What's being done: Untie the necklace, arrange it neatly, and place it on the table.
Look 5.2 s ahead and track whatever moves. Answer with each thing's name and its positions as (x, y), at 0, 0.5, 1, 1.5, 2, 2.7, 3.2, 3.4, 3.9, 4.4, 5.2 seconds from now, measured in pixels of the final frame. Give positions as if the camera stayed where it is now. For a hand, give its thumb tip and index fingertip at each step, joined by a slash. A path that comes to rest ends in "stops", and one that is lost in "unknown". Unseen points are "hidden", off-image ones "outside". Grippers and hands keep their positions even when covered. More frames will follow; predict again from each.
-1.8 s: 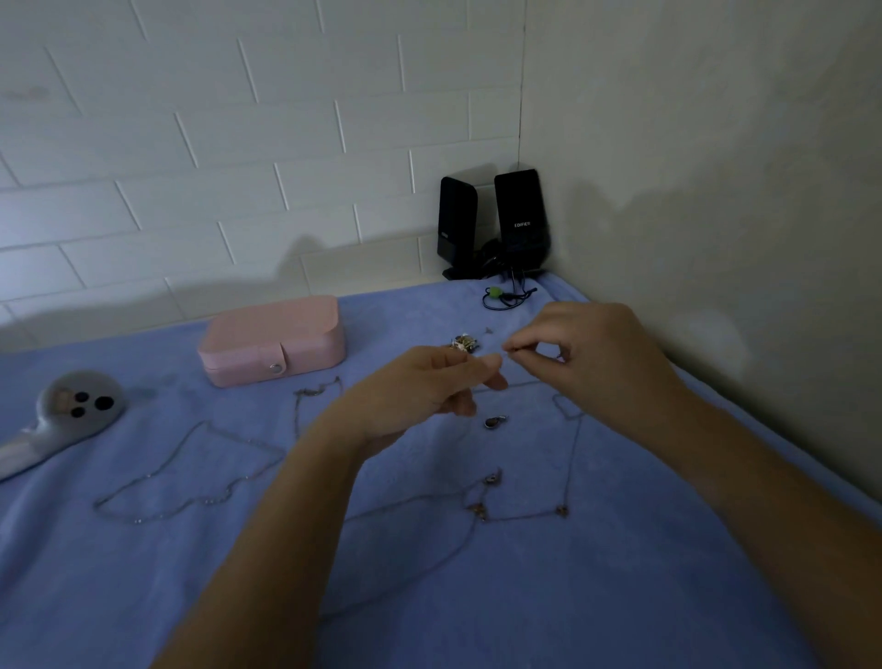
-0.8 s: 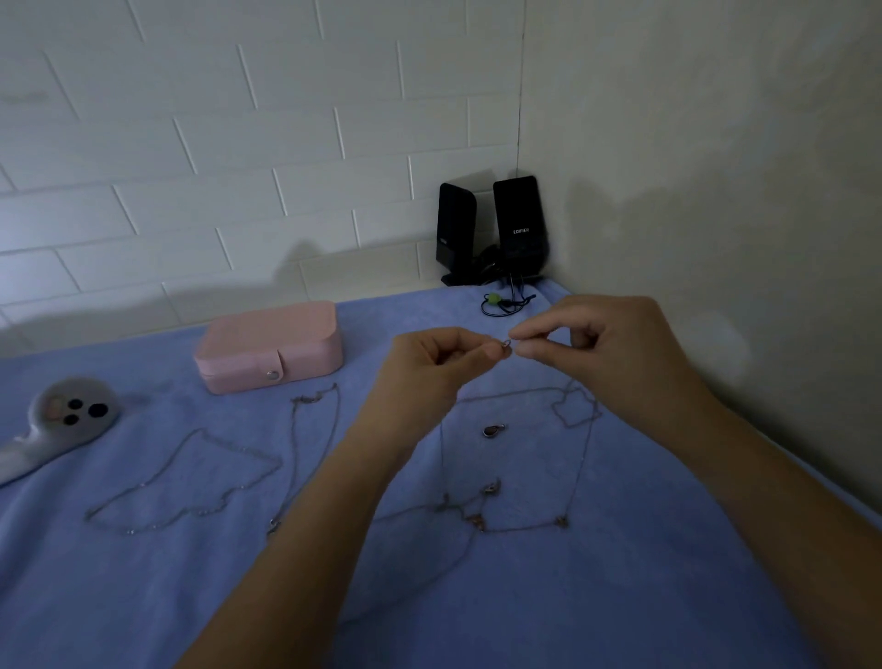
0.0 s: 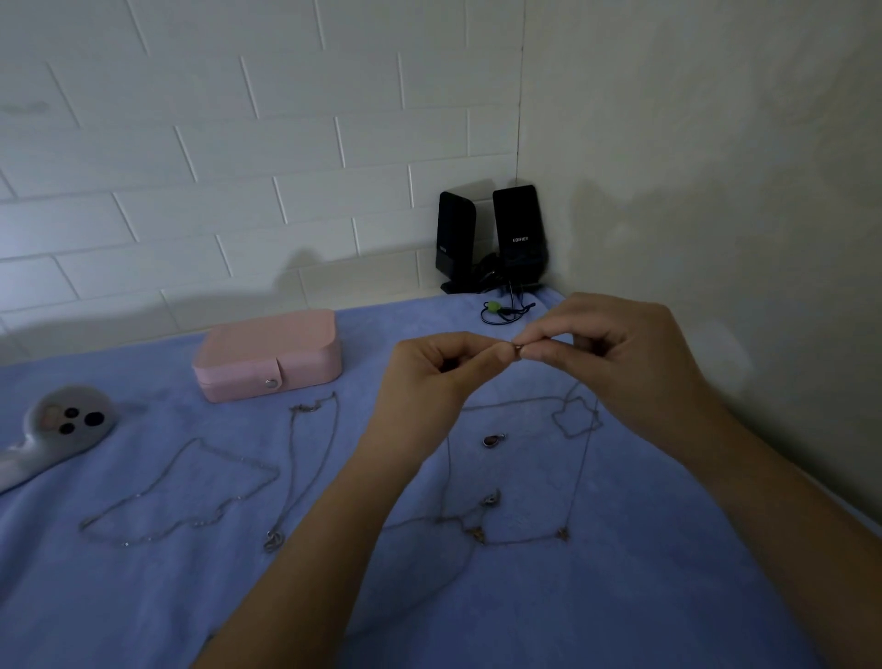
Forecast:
gold necklace with small charms: (518, 541) (506, 550) (499, 537) (475, 527) (472, 504) (504, 483) hidden hidden (500, 458) (503, 472) (493, 474)
left hand: (507, 347)/(520, 354) (495, 366)/(504, 365) (507, 357)/(518, 354) (491, 348)/(501, 352) (497, 348)/(507, 345) (519, 388)/(538, 389) (485, 366)/(496, 355) (484, 361)/(493, 349) (472, 356)/(483, 344) (489, 353)/(499, 350) (488, 363)/(497, 362)
right hand: (521, 342)/(512, 340) (508, 357)/(503, 355) (535, 356)/(533, 342) (530, 353)/(519, 336) (529, 357)/(524, 342) (523, 352)/(525, 331) (543, 342)/(521, 331) (539, 351)/(523, 341) (528, 353)/(525, 345) (512, 366)/(501, 364) (507, 370)/(496, 368)

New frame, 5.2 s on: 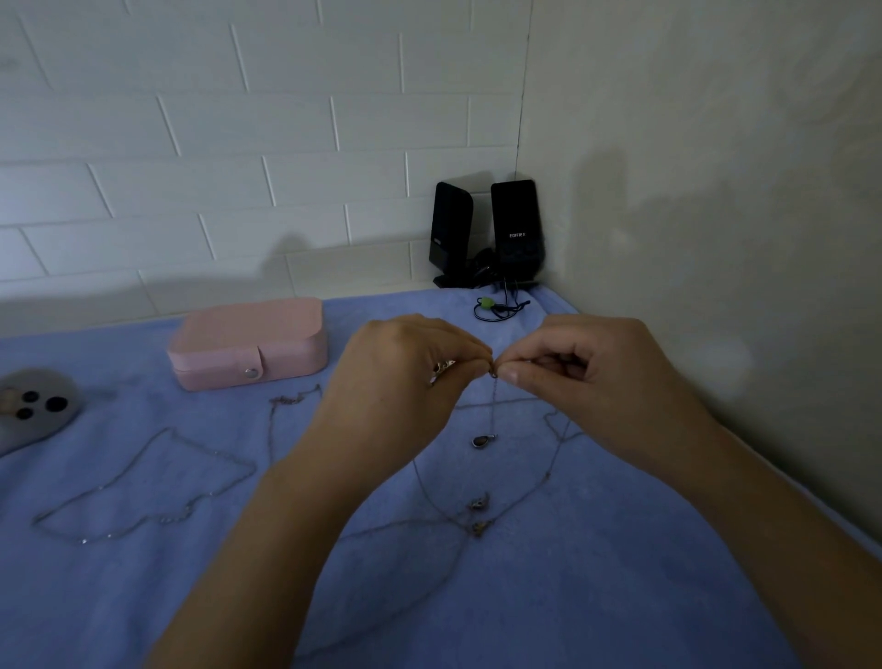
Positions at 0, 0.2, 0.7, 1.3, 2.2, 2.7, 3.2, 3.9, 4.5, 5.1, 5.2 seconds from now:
gold necklace with small charms: (510, 506) (511, 508) (508, 513) (422, 480) stops
thin silver chain: (549, 417) (549, 417) (549, 417) (549, 417) (542, 420) (564, 460) (433, 334) (419, 368) (488, 409) (533, 457) (546, 486)
left hand: (483, 361)/(493, 360) (485, 357)/(490, 356) (483, 341)/(480, 345) (323, 375)/(314, 394) (493, 427)/(487, 413) (507, 371)/(522, 385) (299, 320)/(291, 322) (236, 343)/(253, 326) (383, 354)/(389, 373) (584, 554)/(565, 582) (555, 509)/(527, 545)
right hand: (503, 369)/(491, 366) (496, 368)/(494, 367) (497, 350)/(493, 365) (487, 429)/(484, 422) (564, 465)/(571, 463) (537, 370)/(535, 378) (572, 344)/(559, 361) (600, 380)/(606, 385) (578, 319)/(584, 313) (535, 382)/(531, 372) (531, 390)/(528, 381)

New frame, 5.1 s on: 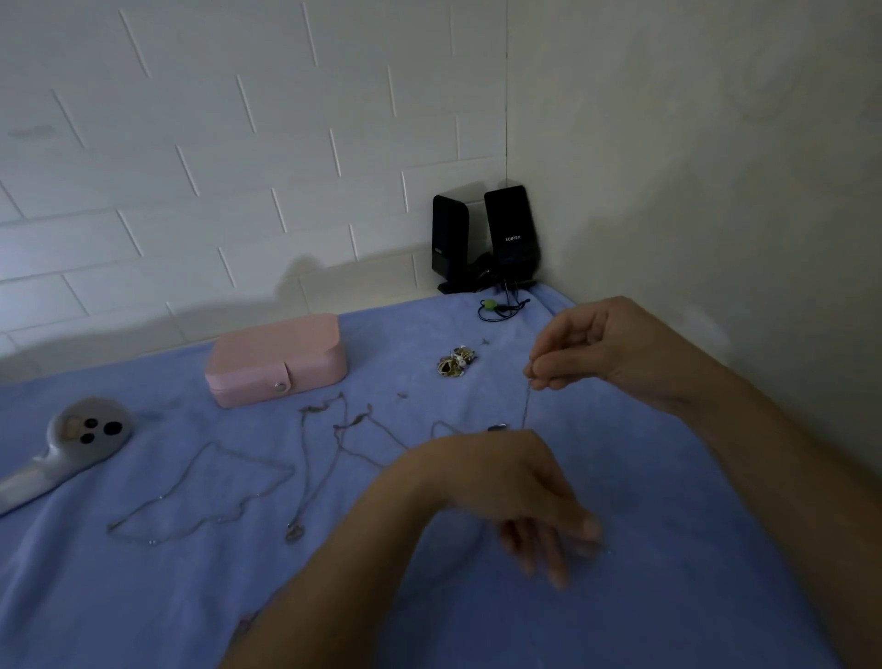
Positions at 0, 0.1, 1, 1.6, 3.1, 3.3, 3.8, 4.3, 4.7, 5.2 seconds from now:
thin silver chain: (525, 414) (530, 434) (511, 466) (473, 455) (463, 449) (460, 448) stops
small dark teardrop pendant: (496, 428) (496, 428) (496, 428) (495, 383) (479, 377) (479, 375) (479, 374) (479, 376) (478, 375) (474, 385)
left hand: (591, 515)/(578, 543) (563, 479)/(542, 514) (475, 380)/(468, 393) (492, 374)/(496, 385) (461, 351)/(476, 345) (463, 360)/(472, 352) (468, 361)/(477, 354) (467, 361)/(476, 353) (469, 378)/(475, 366) (477, 386)/(480, 394)
right hand: (536, 370)/(531, 361) (533, 377)/(530, 369) (503, 407)/(491, 396) (492, 389)/(477, 379) (488, 378)/(479, 362) (488, 377)/(479, 361) (487, 379)/(482, 363) (485, 381)/(482, 364) (484, 379)/(479, 363) (476, 386)/(473, 372)

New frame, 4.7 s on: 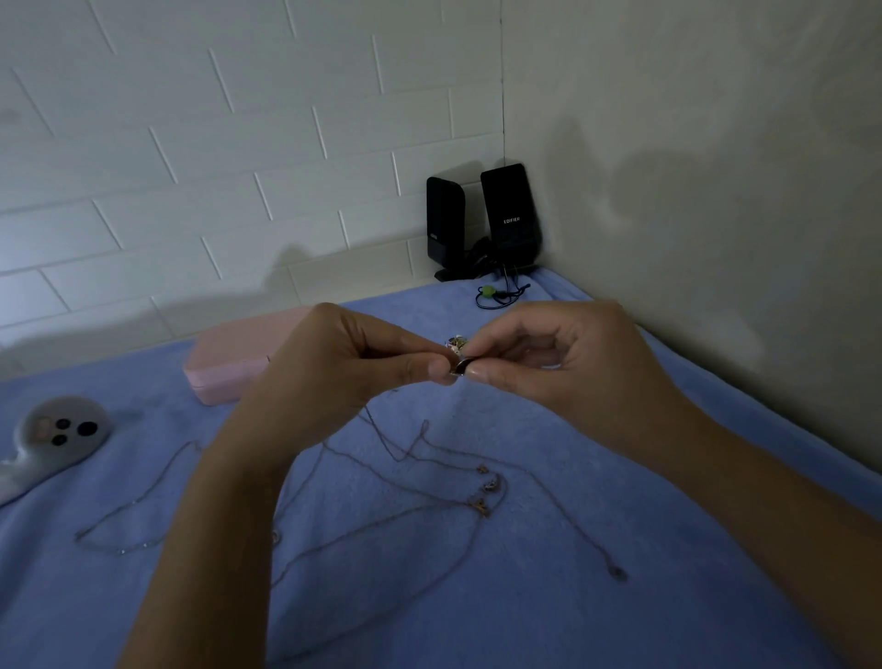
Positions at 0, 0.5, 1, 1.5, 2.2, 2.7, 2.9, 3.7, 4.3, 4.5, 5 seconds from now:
thin silver chain: (441, 447) (438, 446) (434, 445) (442, 449) (468, 465) (467, 464) (465, 463) (454, 446) (454, 446) (451, 447) (458, 449)
small dark teardrop pendant: (463, 366) (461, 376) (468, 345) hidden hidden (425, 444) (426, 442) (425, 412) stops
left hand: (450, 368)/(460, 355) (463, 378)/(467, 387) (463, 350)/(474, 359) (456, 356)/(467, 375) (502, 358)/(507, 379) (464, 345)/(474, 368) (464, 346)/(467, 366) (450, 354)/(454, 358) (449, 351)/(465, 376) (451, 353)/(455, 378) (452, 356)/(456, 371)
right hand: (470, 370)/(463, 352) (463, 378)/(460, 362) (451, 384)/(479, 362) (472, 355)/(486, 366) (554, 409)/(547, 391) (609, 594)/(585, 569) (606, 582)/(599, 564) (470, 349)/(465, 341) (468, 341)/(477, 356) (460, 348)/(459, 352) (463, 359)/(461, 354)

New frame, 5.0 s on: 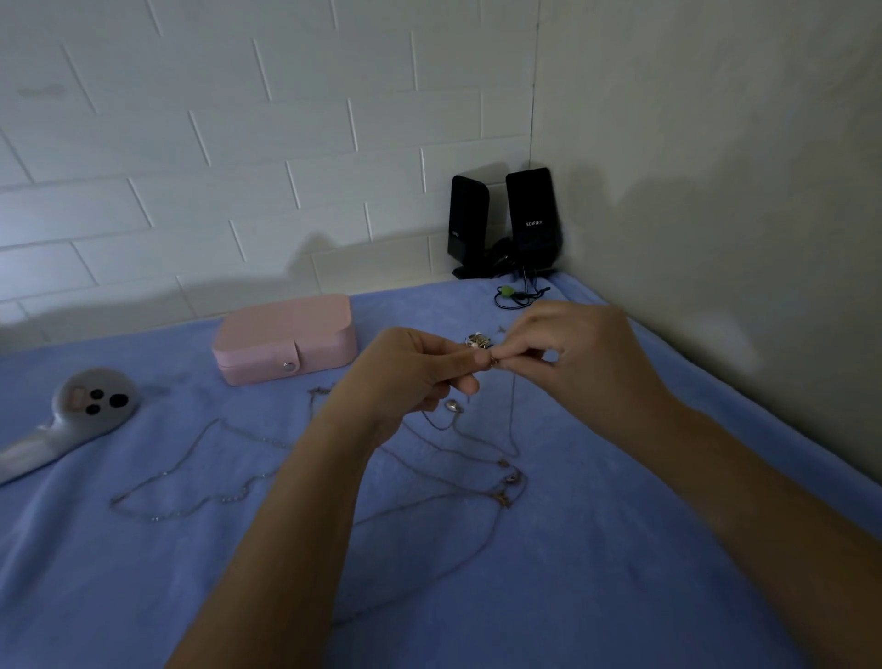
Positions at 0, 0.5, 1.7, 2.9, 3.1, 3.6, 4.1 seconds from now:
thin silver chain: (485, 443) (485, 445) (487, 446) (469, 435) stops
small dark teardrop pendant: (453, 406) (453, 408) (454, 409) (442, 415) stops
left hand: (483, 353)/(487, 368) (489, 369)/(480, 387) (473, 344)/(483, 365) (482, 340)/(498, 342) (478, 337)/(495, 339) (474, 327)/(496, 340) (490, 348)/(500, 337)
right hand: (494, 357)/(492, 352) (495, 357)/(489, 360) (498, 336)/(485, 329) (507, 323)/(496, 308) (504, 324)/(493, 300) (507, 328)/(496, 313) (513, 326)/(503, 324)

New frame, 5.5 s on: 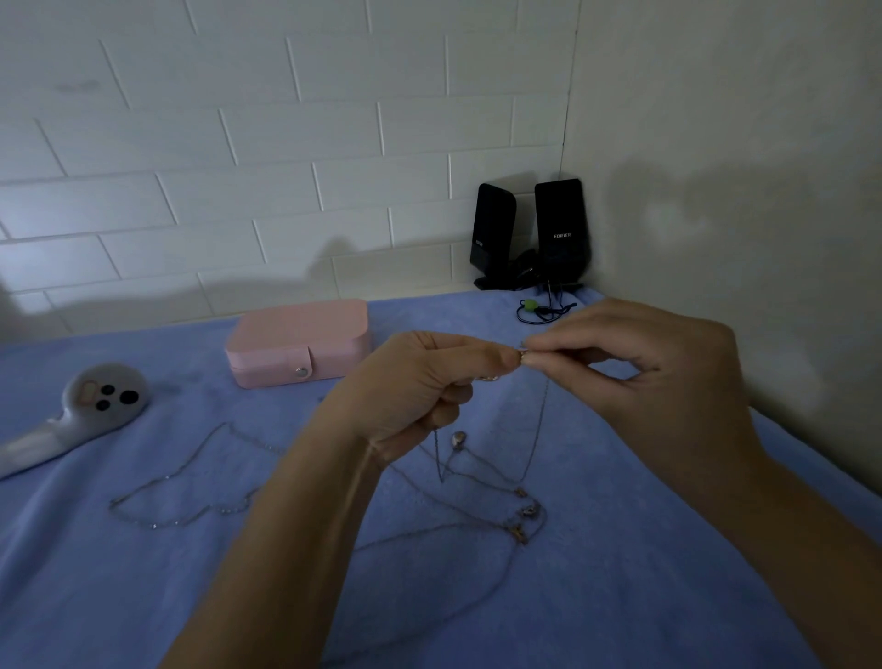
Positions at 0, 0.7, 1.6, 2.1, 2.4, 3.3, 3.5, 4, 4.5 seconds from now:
thin silver chain: (488, 465) (489, 465) (493, 470) (489, 464) (502, 468) (506, 468) (494, 475) (485, 485) (480, 485)
small dark teardrop pendant: (459, 440) (459, 440) (461, 442) (464, 443) (469, 443) (498, 494) (497, 496) (496, 495) (490, 498)
left hand: (520, 367)/(523, 384) (513, 356)/(527, 365) (518, 356)/(505, 383) (463, 385)/(493, 336) (474, 369)/(508, 299) (474, 411)/(475, 413) (461, 412)/(462, 417) (452, 414)/(446, 427) (449, 414)/(446, 424)
right hand: (531, 349)/(532, 336) (532, 348)/(530, 332) (534, 344)/(524, 320) (519, 373)/(514, 358) (533, 385)/(513, 372) (493, 415)/(483, 426) (476, 422)/(471, 427) (468, 426)/(461, 430) (475, 430)/(458, 439)

